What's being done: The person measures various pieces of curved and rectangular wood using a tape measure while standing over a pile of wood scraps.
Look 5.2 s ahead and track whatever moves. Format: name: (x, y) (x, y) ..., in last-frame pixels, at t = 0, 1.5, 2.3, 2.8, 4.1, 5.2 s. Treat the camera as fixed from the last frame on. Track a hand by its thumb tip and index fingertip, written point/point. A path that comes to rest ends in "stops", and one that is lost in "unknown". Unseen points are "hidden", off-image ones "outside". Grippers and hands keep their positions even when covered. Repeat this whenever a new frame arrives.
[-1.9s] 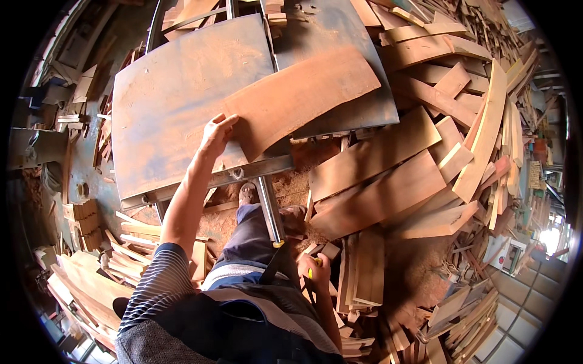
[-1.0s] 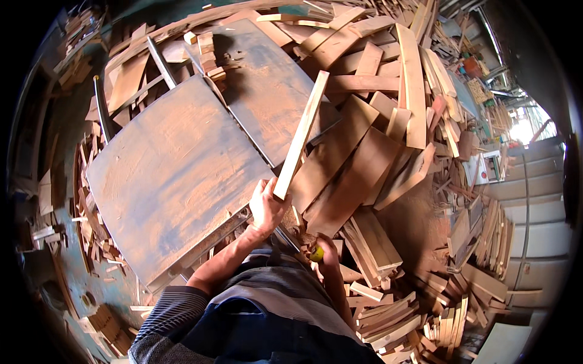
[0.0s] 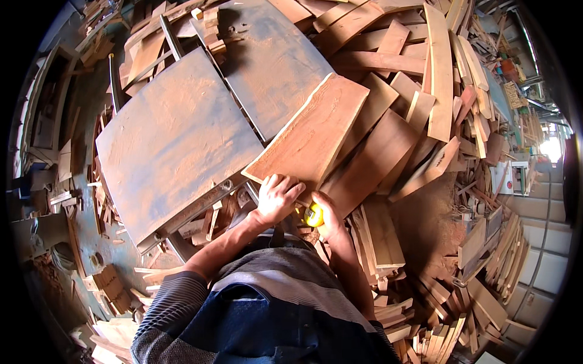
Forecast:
wide rectangular wooden plank: (310, 135) (252, 136) (252, 133) (254, 134) (269, 132) (224, 166)
yellow tape measure: (314, 215) (341, 143) (341, 132) (350, 127) (346, 131) (309, 153)
left hand: (294, 198)/(301, 186) (199, 187)/(191, 180) (209, 182)/(202, 178) (222, 183)/(209, 174) (180, 171)/(172, 164) (163, 183)/(160, 173)
right hand: (315, 195)/(311, 193) (334, 123)/(343, 123) (328, 115)/(330, 116) (331, 113)/(338, 113) (329, 115)/(339, 113) (296, 138)/(300, 132)

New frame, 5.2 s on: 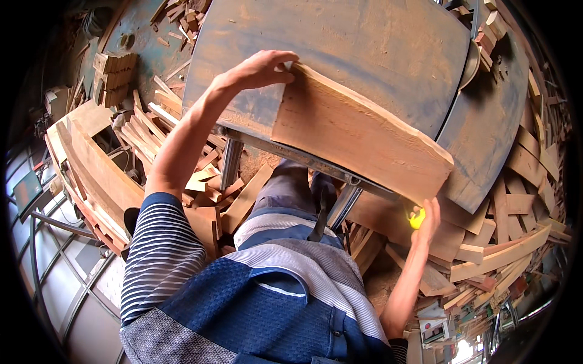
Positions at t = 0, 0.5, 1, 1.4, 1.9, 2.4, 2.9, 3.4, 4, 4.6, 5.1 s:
wide rectangular wooden plank: (361, 132) (356, 142) (358, 141) (359, 141) (359, 141) (359, 141) (359, 141) (359, 141) (363, 136) (367, 118) (391, 88)
yellow tape measure: (416, 217) (403, 220) (404, 227) (356, 244) (361, 239) (437, 202) (434, 184) (437, 184) (362, 258) (347, 239) hidden
metal sliding saw table: (328, 64) (328, 64) (328, 64) (328, 64) (328, 64) (328, 64) (328, 64) (328, 64) (348, 51) (349, 36) (370, 14)
left hand: (291, 77)/(298, 60) (283, 92)/(285, 68) (356, 197)/(369, 174) (363, 227)/(364, 221) (333, 193)/(334, 187) (273, 81)/(265, 70) (269, 79)/(259, 70) (274, 79)/(266, 74) (347, 182)/(358, 148) (361, 159)/(368, 127) (383, 126)/(390, 89)
right hand: (427, 200)/(430, 194) (413, 203)/(418, 196) (410, 214)/(418, 202) (353, 231)/(372, 199) (356, 231)/(355, 218) (439, 182)/(439, 183) (440, 168)/(440, 168) (442, 168)/(441, 168) (363, 244)/(356, 244) (350, 232)/(348, 233) (340, 238)/(341, 241)

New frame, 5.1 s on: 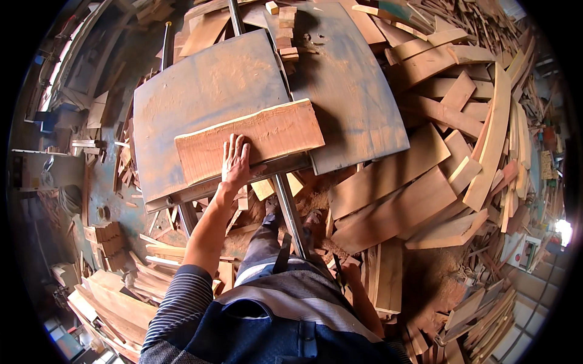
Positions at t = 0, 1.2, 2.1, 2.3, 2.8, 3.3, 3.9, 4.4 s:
wide rectangular wooden plank: (251, 140) (232, 116) (226, 97) (223, 92) (222, 87) (231, 127) (241, 175) (249, 191)
yellow tape measure: hidden (350, 259) (344, 260) (342, 260) (335, 264) (338, 259) (339, 268) (310, 271)
metal sliding saw table: (211, 109) (191, 91) (186, 75) (184, 72) (180, 68) (179, 100) (194, 140) (329, 212)
left hand: (261, 167)/(244, 143) (248, 137)/(232, 116) (241, 114)/(227, 95) (240, 107)/(227, 89) (241, 102)/(227, 85) (254, 147)/(238, 127) (239, 177)/(227, 153) (241, 187)/(233, 169)
right hand: (336, 267)/(341, 269) (344, 247)/(347, 249) (342, 245)/(344, 249) (340, 245)/(343, 249) (334, 251)/(337, 254) (334, 245)/(338, 247) (337, 255)/(340, 259) (322, 257)/(317, 257)

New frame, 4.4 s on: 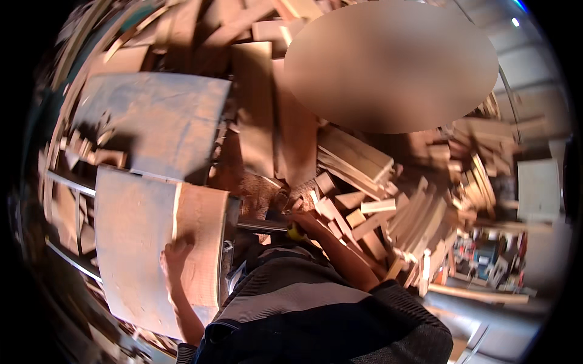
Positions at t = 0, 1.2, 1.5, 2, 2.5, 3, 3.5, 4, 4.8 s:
wide rectangular wooden plank: (199, 244) (337, 162) (345, 179) (386, 209) (399, 205) stops
yellow tape measure: (295, 233) (353, 218) (351, 223) (395, 232) (357, 230) (344, 240) hidden hidden hidden
metal sliding saw table: (153, 248) (153, 248) (153, 248) (153, 248) (153, 248) (153, 248) (161, 248) (156, 248) (137, 256)
left hand: (190, 250)/(174, 247) (328, 177)/(329, 163) (328, 172)/(325, 159) (266, 215)/(260, 209) (265, 229)/(254, 222) (266, 244)/(253, 226) (268, 245)/(256, 226) (267, 243)/(256, 226) (261, 153)/(259, 145)
right hand: (288, 216)/(286, 219) (347, 203)/(343, 189) (350, 203)/(347, 201) (396, 217)/(395, 218) (355, 210)/(357, 213) (336, 229)/(332, 230) (342, 219)/(340, 218) (348, 218)/(346, 215) (332, 202)/(335, 199)

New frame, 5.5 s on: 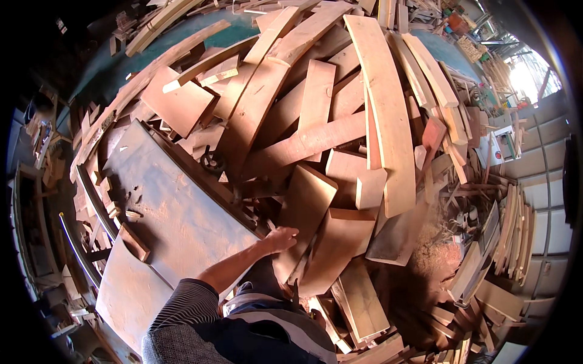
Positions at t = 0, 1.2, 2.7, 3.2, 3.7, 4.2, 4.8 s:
long reddish-brown wooden board: (310, 33) (312, 34) (260, 236) (220, 278) (234, 285) (245, 272) (241, 276)
left hand: (294, 241)/(296, 233) (282, 61)/(285, 65) (255, 308)/(249, 296) (222, 334)/(212, 323) (205, 336)/(203, 336) (213, 331)/(215, 332) (207, 330)/(201, 323)
right hand: (307, 314)/(312, 310) (306, 326)/(319, 321) (319, 330)/(328, 326) (329, 344)/(334, 341) (327, 346)/(335, 339) (331, 350)/(339, 346) (334, 346)/(339, 342)

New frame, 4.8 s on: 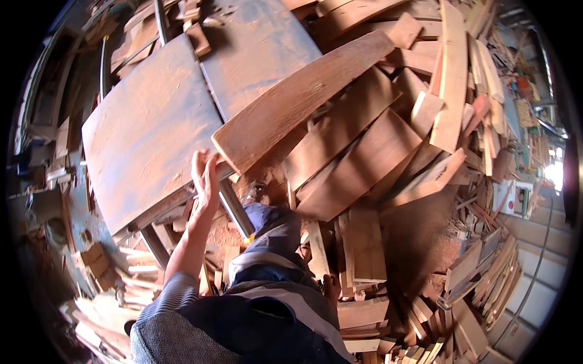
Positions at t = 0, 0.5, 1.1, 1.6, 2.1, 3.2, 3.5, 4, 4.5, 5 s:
yellow tape measure: hidden hidden (308, 244) (273, 218) (265, 209) (266, 206) (231, 210) (225, 224) (239, 222) (230, 222)
long reddish-brown wooden board: (302, 98) (298, 98) (305, 100) (247, 120) (206, 144) (192, 153) (169, 161) (169, 161) (184, 157) (183, 157)
left hand: (213, 158)/(210, 149) (239, 141)/(240, 134) (243, 142)/(243, 133) (165, 173)/(169, 163) (113, 189)/(120, 193) (115, 201)/(117, 209) (142, 196)/(140, 188) (197, 204)/(200, 206) (170, 188)/(158, 160) (172, 192)/(160, 162)
right hand: (325, 275)/(330, 275) (324, 264)/(327, 263) (305, 227)/(306, 224) (275, 197)/(276, 195) (269, 188)/(266, 185) (274, 185)/(260, 187) (224, 194)/(223, 189) (216, 231)/(223, 208) (229, 210)/(232, 207) (221, 211)/(226, 206)

